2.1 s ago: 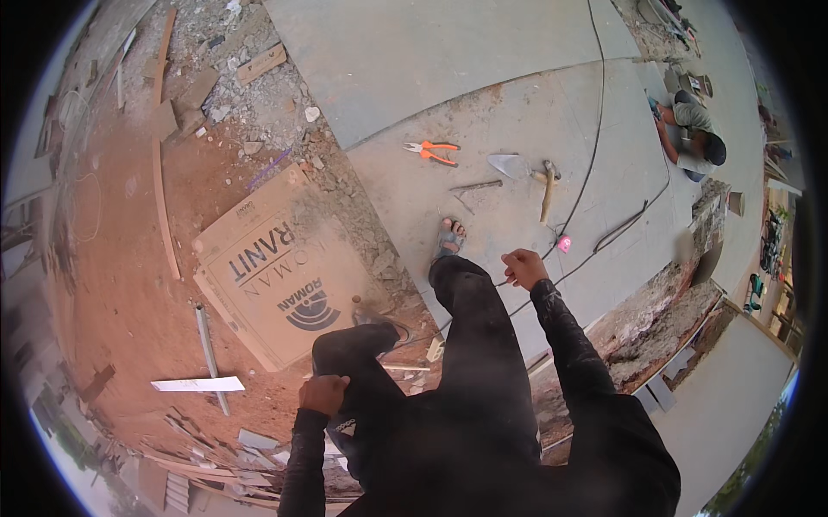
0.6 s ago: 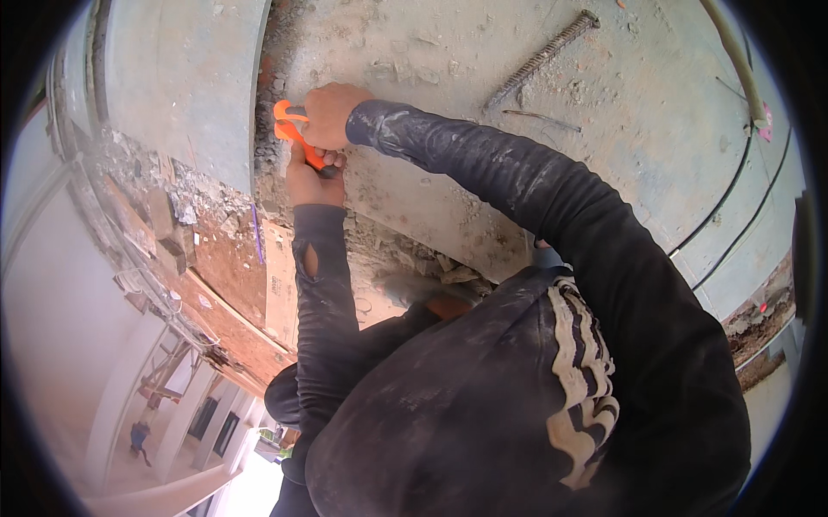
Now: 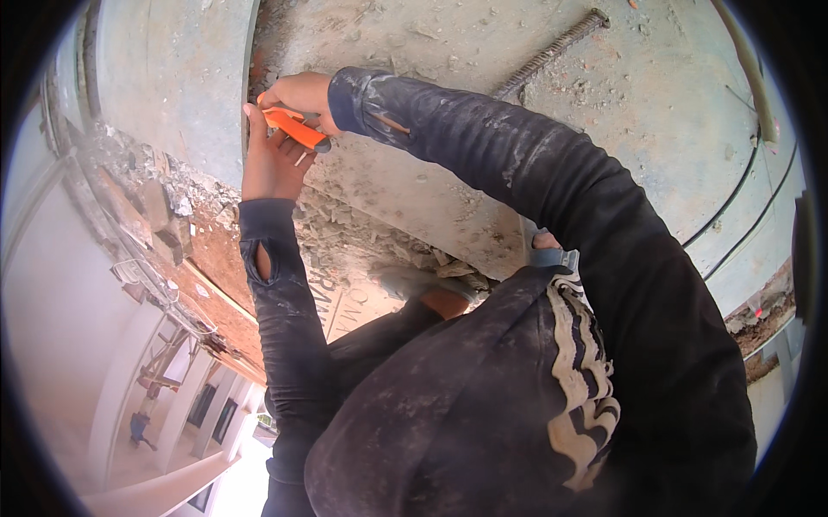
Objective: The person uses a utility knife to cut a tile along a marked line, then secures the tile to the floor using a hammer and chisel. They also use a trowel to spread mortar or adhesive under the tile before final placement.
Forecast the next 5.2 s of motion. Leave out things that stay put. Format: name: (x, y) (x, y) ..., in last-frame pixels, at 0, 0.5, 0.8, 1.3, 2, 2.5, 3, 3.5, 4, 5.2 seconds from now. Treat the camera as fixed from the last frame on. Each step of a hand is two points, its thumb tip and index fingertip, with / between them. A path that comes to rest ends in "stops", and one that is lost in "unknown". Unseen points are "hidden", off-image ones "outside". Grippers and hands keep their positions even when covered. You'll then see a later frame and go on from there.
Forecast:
orange-handled pliers: (287, 123) (291, 131) (283, 130) (283, 137) (288, 130) (294, 136) (291, 139) (299, 109) (295, 93) (324, 77)
left hand: (246, 106)/(297, 112) (200, 127)/(195, 132) (217, 117)/(212, 128) (215, 119)/(213, 131) (233, 126)/(216, 126) (235, 129)/(217, 126) (244, 131)/(220, 124) (248, 128)/(219, 118) (252, 133)/(220, 118) (263, 143)/(233, 102)
right hand: (258, 102)/(266, 118) (285, 148)/(291, 150) (288, 159)/(294, 158) (281, 150)/(285, 165) (307, 156)/(318, 149) (313, 151)/(324, 147) (283, 159)/(281, 168) (318, 137)/(324, 130) (333, 100)/(329, 88) (349, 95)/(352, 89)

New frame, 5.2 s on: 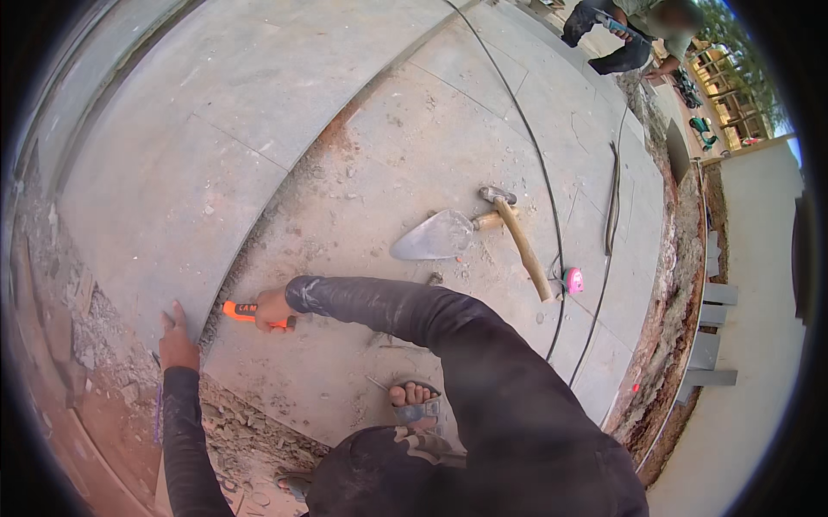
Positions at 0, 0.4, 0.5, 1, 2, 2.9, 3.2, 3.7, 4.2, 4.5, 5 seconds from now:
orange-handled pliers: (246, 311) (240, 313) (234, 309) (236, 304) (241, 315) (280, 318) (362, 326) (355, 405) (308, 365) (267, 354) (244, 355)
left hand: (184, 346)/(170, 299) (179, 345)/(169, 303) (175, 348)/(163, 306) (180, 346)/(172, 308) (188, 350)/(168, 301) (191, 353)/(170, 303) (190, 342)/(166, 310) (238, 320)/(204, 315) (240, 319)/(210, 310) (269, 370)/(272, 364) (254, 368)/(266, 362)
right hand: (266, 331)/(265, 326) (263, 324)/(259, 321) (263, 315)/(252, 294) (267, 289)/(249, 281) (272, 331)/(265, 316) (323, 330)/(318, 327) (402, 346)/(376, 327) (378, 424)/(378, 413) (322, 375)/(332, 369) (275, 365)/(284, 362) (247, 356)/(256, 359)

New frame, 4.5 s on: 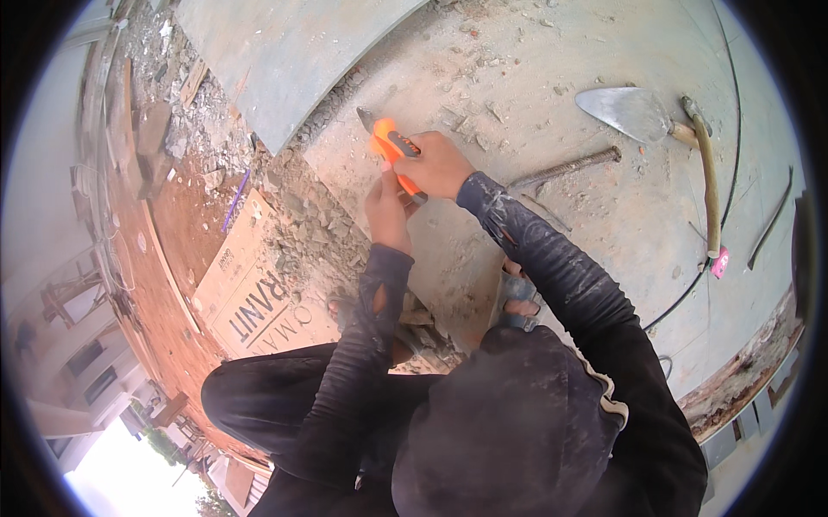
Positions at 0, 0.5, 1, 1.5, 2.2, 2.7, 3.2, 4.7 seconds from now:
orange-handled pliers: (392, 147) (365, 139) (359, 132) (361, 120) (367, 123) (393, 114) (384, 178) (348, 137)
left hand: (387, 165)/(393, 164) (370, 157)/(388, 157) (358, 149)/(377, 151) (354, 120)/(386, 134) (261, 92)/(265, 105) unknown
right hand: (397, 160)/(409, 163) (368, 138)/(377, 149) (359, 122)/(371, 136) (352, 108)/(362, 121) (349, 129)/(362, 136) (436, 138)/(430, 110) (398, 203)/(395, 184) (352, 124)/(366, 135)

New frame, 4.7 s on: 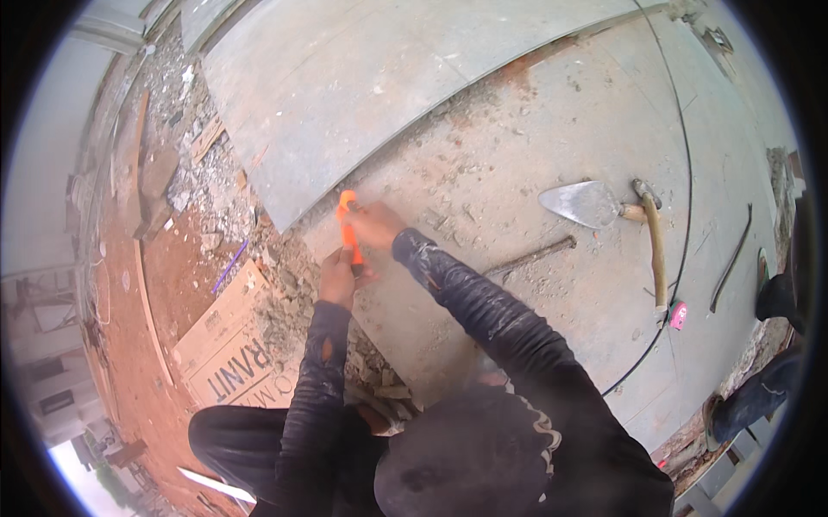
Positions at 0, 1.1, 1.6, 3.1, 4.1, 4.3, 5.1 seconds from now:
orange-handled pliers: (349, 226) (384, 208) (392, 196) (381, 204) (370, 225) (363, 221) (373, 232)
left hand: (356, 243)/(370, 249) (326, 212)/(298, 205) (327, 211)/(310, 208) (311, 217)/(287, 215) (297, 216)/(277, 220) stops
right hand: (354, 215)/(365, 226) (391, 209)/(384, 208) (383, 205)/(379, 198) (385, 227)/(390, 207) (351, 234)/(353, 240) (345, 227)/(345, 237) (379, 233)/(359, 228)

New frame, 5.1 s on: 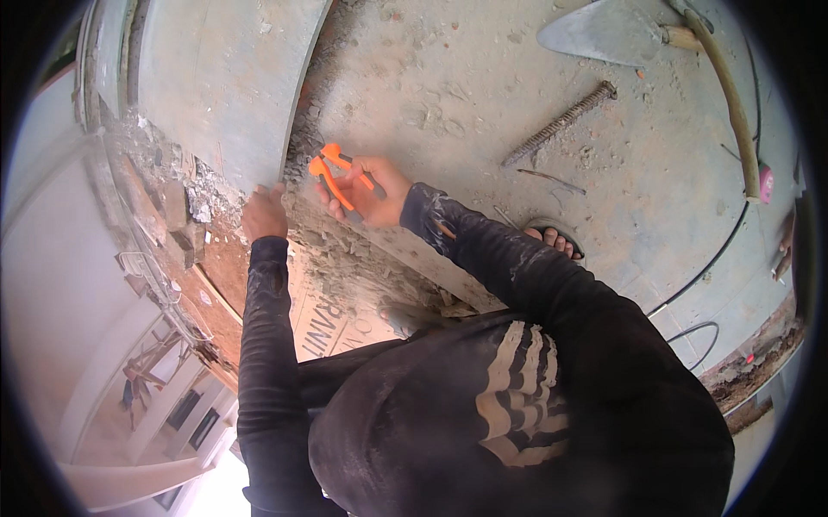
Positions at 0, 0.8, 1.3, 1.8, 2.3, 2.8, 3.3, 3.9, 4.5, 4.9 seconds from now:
orange-handled pliers: (339, 177) (360, 181) (519, 233) (610, 246) (648, 235) (636, 254) stops
short bent piece of wire: hidden (310, 139) (408, 158) stops
left hand: (280, 183)/(269, 199) (280, 186)/(268, 188) (311, 131)/(314, 132) (315, 131)/(320, 126) (357, 105)/(362, 110) (260, 121)/(235, 111) (262, 116)/(240, 106) (261, 115)/(241, 106) (256, 115)/(237, 108) (250, 118)/(232, 111)
right hand: (347, 174)/(327, 178) (383, 209)/(406, 215) (544, 263)/(538, 251) (606, 279)/(610, 247) (617, 258)/(648, 228) (565, 253)/(580, 238) (574, 256)/(591, 246) outside outside outside

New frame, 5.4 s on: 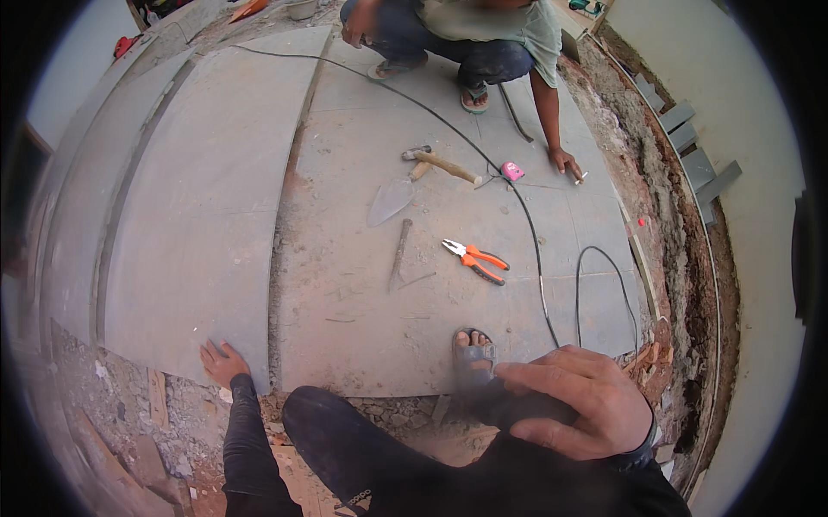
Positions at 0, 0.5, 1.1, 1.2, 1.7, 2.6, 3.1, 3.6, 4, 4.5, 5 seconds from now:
trowel with wooden handle: (393, 198) (393, 198) (393, 198) (393, 198) (393, 198) (393, 198) (393, 198) (390, 201) (388, 211) (325, 219) (313, 274)
left hand: (221, 343)/(206, 341) (219, 343)/(204, 343) (222, 344)/(207, 342) (222, 344)/(207, 342) (221, 343)/(206, 342) (221, 343)/(203, 341) (219, 346)/(202, 344) (216, 351)/(199, 348) stops
right hand: (518, 430)/(511, 367) (508, 430)/(498, 366) (512, 426)/(503, 368) (512, 425)/(504, 367) (504, 425)/(496, 365) (504, 429)/(490, 378) (446, 244)/(444, 239) (418, 196)/(410, 174) (410, 187)/(409, 181) (340, 233)/(340, 227) (339, 279)/(340, 268)

